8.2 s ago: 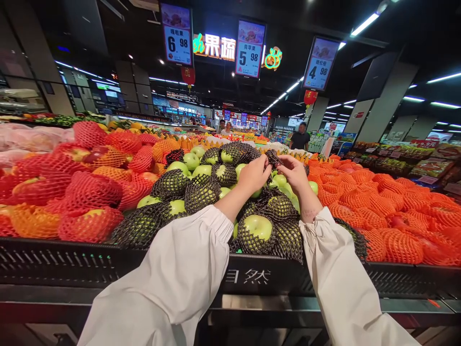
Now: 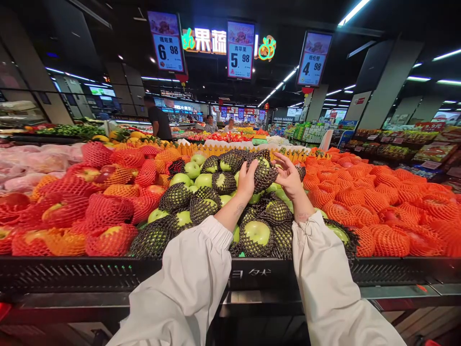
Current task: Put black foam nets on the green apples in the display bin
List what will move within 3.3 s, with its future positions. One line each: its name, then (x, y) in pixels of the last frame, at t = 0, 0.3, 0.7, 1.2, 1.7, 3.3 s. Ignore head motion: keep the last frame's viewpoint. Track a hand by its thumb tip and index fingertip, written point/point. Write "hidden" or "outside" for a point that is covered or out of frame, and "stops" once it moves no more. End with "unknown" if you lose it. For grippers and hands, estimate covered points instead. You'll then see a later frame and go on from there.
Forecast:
green apple: (264, 175) (267, 176) (270, 172) (267, 175) (274, 169) (308, 188)
black foam net: (263, 171) (267, 174) (270, 170) (267, 173) (272, 168) (308, 189)
left hand: (256, 160)/(254, 158) (268, 164)/(266, 165) (271, 168)/(263, 157) (255, 160)/(262, 160) (260, 164)/(264, 164) (280, 189)/(275, 183)
right hand: (268, 178)/(273, 154) (263, 185)/(271, 150) (270, 174)/(281, 154) (264, 187)/(269, 152) (270, 170)/(276, 159) (303, 193)/(307, 176)

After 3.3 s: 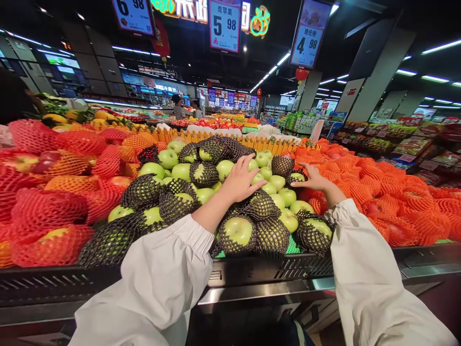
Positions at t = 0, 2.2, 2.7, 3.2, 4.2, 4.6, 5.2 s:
black foam net: hidden (245, 160) (264, 153) (262, 150) (268, 157) (259, 152) (254, 148)
left hand: (266, 182)/(261, 174) (256, 161)/(251, 153) (264, 166)/(246, 154) (256, 158)/(249, 146) (267, 169)/(258, 166) (260, 163)/(248, 152) (253, 155)/(240, 146)

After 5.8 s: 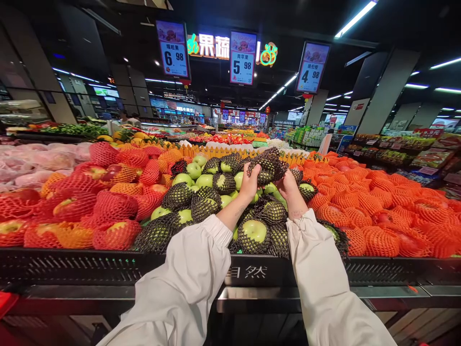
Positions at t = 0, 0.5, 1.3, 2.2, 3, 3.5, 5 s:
green apple: (265, 173) (267, 172) (270, 171) (265, 174) (272, 176) (268, 175) (305, 205)
black foam net: (267, 166) (266, 169) (268, 170) (265, 174) (272, 176) (266, 174) (305, 205)
left hand: (259, 163)/(255, 163) (261, 166)/(255, 160) (253, 165)/(255, 166) (270, 186)/(258, 163) (274, 191)/(267, 164) (270, 189)/(263, 157) (271, 177)/(263, 155)
right hand: (276, 166)/(276, 165) (266, 177)/(269, 165) (273, 165)/(272, 164) (271, 166)/(266, 167) (278, 171)/(279, 165) (270, 167)/(268, 163) (301, 215)/(307, 196)

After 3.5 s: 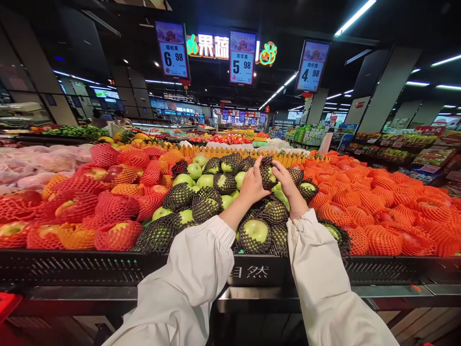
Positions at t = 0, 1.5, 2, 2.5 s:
green apple: (269, 175) (306, 205) (309, 208) (311, 211)
black foam net: (267, 174) (306, 205) (309, 208) (311, 211)
left hand: (271, 189)/(264, 157) (272, 176)/(264, 155) (273, 177)/(265, 156) (266, 177)/(262, 159)
right hand: (271, 167)/(269, 163) (302, 214)/(308, 196) (315, 216)/(311, 209) (309, 213)/(308, 204)

